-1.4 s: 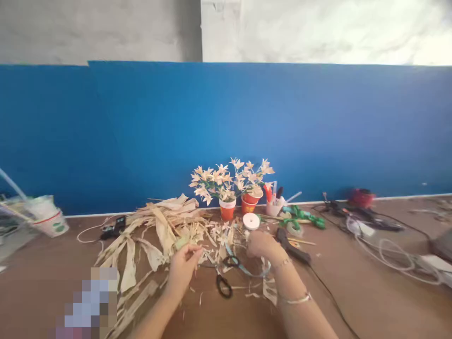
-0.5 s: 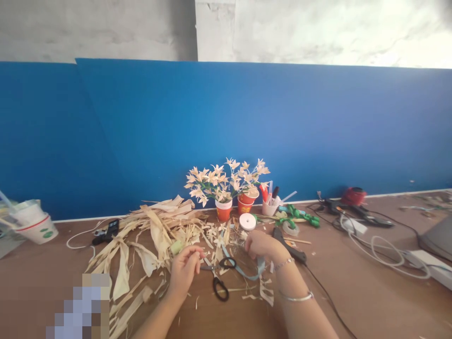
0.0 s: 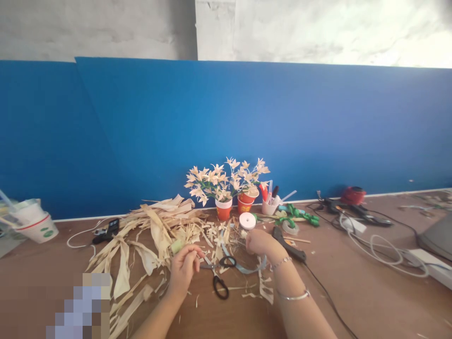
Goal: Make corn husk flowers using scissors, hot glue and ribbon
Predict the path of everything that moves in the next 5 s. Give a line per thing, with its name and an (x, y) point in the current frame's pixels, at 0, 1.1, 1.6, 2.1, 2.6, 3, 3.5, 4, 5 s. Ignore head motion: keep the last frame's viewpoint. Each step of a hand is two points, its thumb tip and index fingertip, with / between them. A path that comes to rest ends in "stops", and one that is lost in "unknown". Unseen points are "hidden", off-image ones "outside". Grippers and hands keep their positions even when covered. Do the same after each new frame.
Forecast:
small corn husk flower: hidden hidden hidden hidden (204, 240) (205, 243) (194, 234) stops
left hand: (195, 251)/(201, 254) (206, 251)/(203, 255) (207, 252)/(205, 257) (199, 245)/(200, 259) (202, 244)/(200, 237) (204, 248)/(203, 246) (196, 240)/(197, 242) stops
right hand: (255, 253)/(249, 253) (215, 248)/(212, 249) (213, 247)/(213, 250) (217, 237)/(217, 235) (212, 233)/(217, 239) (207, 244)/(212, 248) (203, 245)/(208, 248) (197, 249)/(200, 252) (198, 246)/(201, 250)

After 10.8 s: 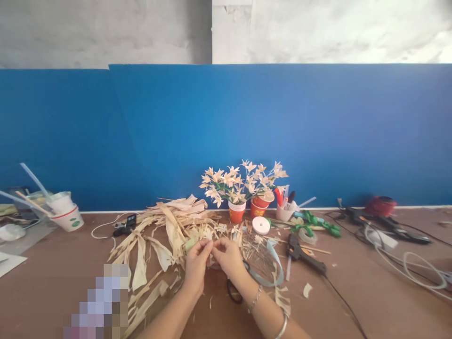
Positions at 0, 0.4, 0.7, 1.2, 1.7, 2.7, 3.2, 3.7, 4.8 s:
small corn husk flower: (208, 234) (209, 233) (211, 233) (219, 234) (216, 240) (222, 252) (216, 234) (217, 239) (217, 240)
black hot glue gun: (301, 252) (301, 252) (301, 252) (301, 252) (301, 252) (272, 231) (236, 249) stops
left hand: (212, 243)/(212, 245) (213, 242)/(215, 242) (214, 243)/(216, 243) (221, 247)/(221, 253) (220, 247)/(218, 251) (220, 247)/(221, 247) stops
right hand: (209, 246)/(212, 250) (208, 248)/(213, 252) (213, 249)/(215, 252) (216, 242)/(220, 249) (218, 242)/(219, 248) (269, 239)/(266, 235) (235, 255)/(234, 257) (235, 254)/(236, 256) (237, 256)/(238, 258)

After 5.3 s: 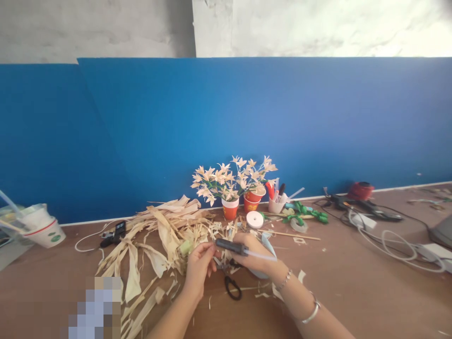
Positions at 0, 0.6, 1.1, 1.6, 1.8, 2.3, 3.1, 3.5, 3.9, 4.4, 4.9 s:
black hot glue gun: (233, 247) (234, 245) (234, 246) (233, 248) (245, 235) (284, 229) (290, 236) (295, 241) stops
light blue ribbon: (268, 246) (268, 246) (268, 246) (268, 246) (268, 246) (268, 246) (265, 251) (243, 248) (235, 253) (223, 248) (222, 243)
left hand: (215, 245)/(216, 247) (216, 246)/(216, 248) (216, 246)/(217, 248) (219, 248)/(218, 250) (220, 248)/(219, 251) (210, 242)/(212, 244) (212, 242)/(213, 243) (223, 252)/(223, 254) (217, 247)/(217, 245) (215, 245)/(216, 242) (213, 244)/(214, 242)
right hand: (233, 253)/(235, 255) (234, 252)/(237, 254) (234, 252)/(238, 255) (235, 253)/(238, 257) (249, 247)/(248, 246) (290, 239)/(285, 228) (258, 228)/(260, 233) (247, 253)/(244, 253) (243, 261)/(238, 256) (228, 251)/(219, 246) (226, 239)/(224, 243)

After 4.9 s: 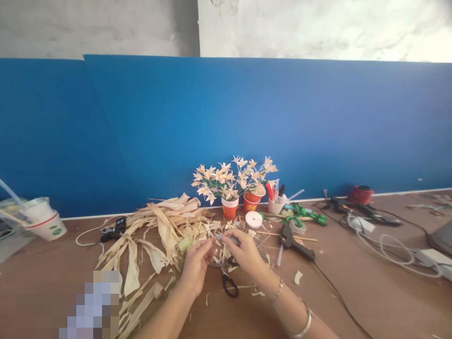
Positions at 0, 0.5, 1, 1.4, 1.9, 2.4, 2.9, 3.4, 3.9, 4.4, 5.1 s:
small corn husk flower: (211, 229) (212, 230) (216, 232) (216, 234) (215, 235) stops
light blue ribbon: (220, 241) (219, 242) (218, 244) (219, 244) (217, 242) (219, 244) (219, 244) (229, 245) (230, 247) (230, 247) (220, 252)
left hand: (212, 242)/(212, 240) (214, 243)/(215, 244) (221, 247)/(221, 250) (222, 248)/(222, 251) (222, 248)/(223, 250) (223, 249)/(223, 251) (222, 249)/(223, 251) (221, 247)/(222, 248) (223, 249)/(223, 252) (215, 244)/(216, 246) (218, 244)/(219, 248)
right hand: (224, 238)/(223, 242) (221, 242)/(222, 244) (219, 240)/(223, 244) (219, 239)/(224, 246) (219, 240)/(223, 245) (219, 240)/(224, 245) (219, 240)/(223, 244) (222, 241)/(219, 243) (222, 243)/(221, 247) (225, 243)/(224, 247) (221, 245)/(223, 254)

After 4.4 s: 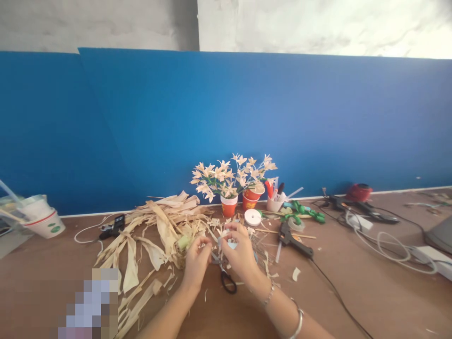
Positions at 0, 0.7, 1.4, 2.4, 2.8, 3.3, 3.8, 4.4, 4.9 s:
light blue ribbon: (229, 245) (219, 250) (213, 245) (214, 244) (214, 245) (214, 247) (221, 255) (226, 248) (221, 251)
left hand: (214, 242)/(215, 244) (217, 242)/(218, 245) (212, 238)/(213, 243) (213, 238)/(214, 243) (212, 239)/(215, 241) (213, 239)/(212, 244) (218, 250)/(215, 248) (220, 252)/(220, 239) (219, 245)/(219, 244)
right hand: (223, 240)/(223, 245) (219, 243)/(222, 252) (218, 236)/(214, 246) (216, 241)/(215, 251) (216, 243)/(219, 248) (217, 240)/(216, 246) (229, 252)/(213, 246) (228, 246)/(223, 241) (224, 247)/(221, 242)

